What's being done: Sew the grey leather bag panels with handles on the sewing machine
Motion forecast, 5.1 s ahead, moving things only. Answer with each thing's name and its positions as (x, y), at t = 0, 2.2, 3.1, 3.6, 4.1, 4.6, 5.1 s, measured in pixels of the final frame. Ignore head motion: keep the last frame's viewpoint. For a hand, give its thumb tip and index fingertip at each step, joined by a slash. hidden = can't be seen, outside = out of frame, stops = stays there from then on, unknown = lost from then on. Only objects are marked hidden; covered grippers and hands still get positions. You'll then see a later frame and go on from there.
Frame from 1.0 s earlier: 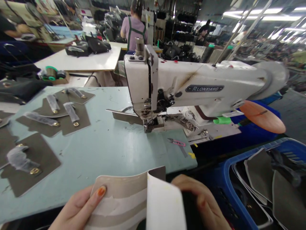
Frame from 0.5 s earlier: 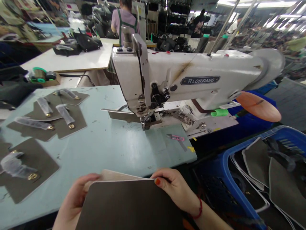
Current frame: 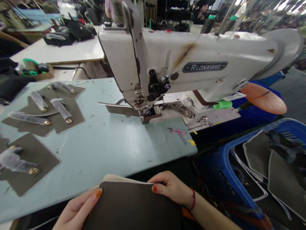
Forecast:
grey leather panel with wrapped handle: (131, 206) (123, 201) (127, 186) (130, 184) (128, 182) (127, 183) (124, 152)
left hand: (101, 191)/(109, 190) (118, 197)/(124, 194) (123, 188)/(128, 187) (132, 191)/(138, 186) (133, 180)/(135, 187) (87, 171)/(92, 183) (131, 179)/(128, 167)
right hand: (151, 187)/(145, 190) (129, 191)/(121, 192) (132, 180)/(128, 185) (135, 175)/(136, 180) (131, 168)/(135, 177) (152, 151)/(156, 159) (134, 157)/(135, 165)

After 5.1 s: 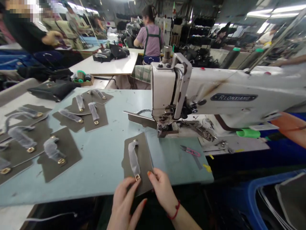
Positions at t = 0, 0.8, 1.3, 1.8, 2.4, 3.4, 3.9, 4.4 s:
grey leather panel with wrapped handle: (138, 163) (143, 126) (146, 132) (148, 133) (149, 128) (146, 134) (145, 133) (141, 123)
left hand: (139, 195)/(139, 180) (152, 134)/(152, 135) (154, 124)/(154, 124) (155, 126)/(155, 125) (156, 132)/(155, 133) (155, 129)/(153, 133) (154, 127)/(150, 133) (154, 129)/(152, 136)
right hand: (147, 170)/(146, 180) (155, 138)/(156, 149) (156, 129)/(152, 140) (158, 132)/(154, 142) (159, 132)/(156, 141) (157, 130)/(152, 139) (156, 128)/(150, 137) (157, 131)/(152, 139)

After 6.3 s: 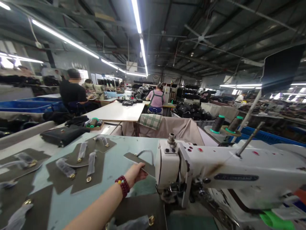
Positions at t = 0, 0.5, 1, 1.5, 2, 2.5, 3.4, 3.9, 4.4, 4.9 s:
grey leather panel with wrapped handle: (136, 216) (136, 216) (136, 216) (136, 214) (123, 223) (126, 215) (127, 215) (129, 208) (139, 200) (131, 211)
grey leather panel with wrapped handle: (141, 164) (109, 181) (148, 135) hidden hidden hidden hidden hidden hidden hidden
pink thread snips: hidden (150, 202) outside (196, 222) stops
left hand: (144, 161)/(147, 163) (125, 178)/(130, 184) (151, 152)/(153, 150) outside/(144, 202) (150, 221)/(153, 200) (151, 212)/(149, 204) (157, 210)/(149, 213) unknown
right hand: (176, 196)/(176, 186) (153, 206)/(154, 206) outside (160, 229)/(155, 228) (163, 221)/outside (165, 217)/outside (161, 220)/(152, 226) (161, 209)/(153, 221) (161, 203)/(156, 229) (162, 204)/(159, 226)

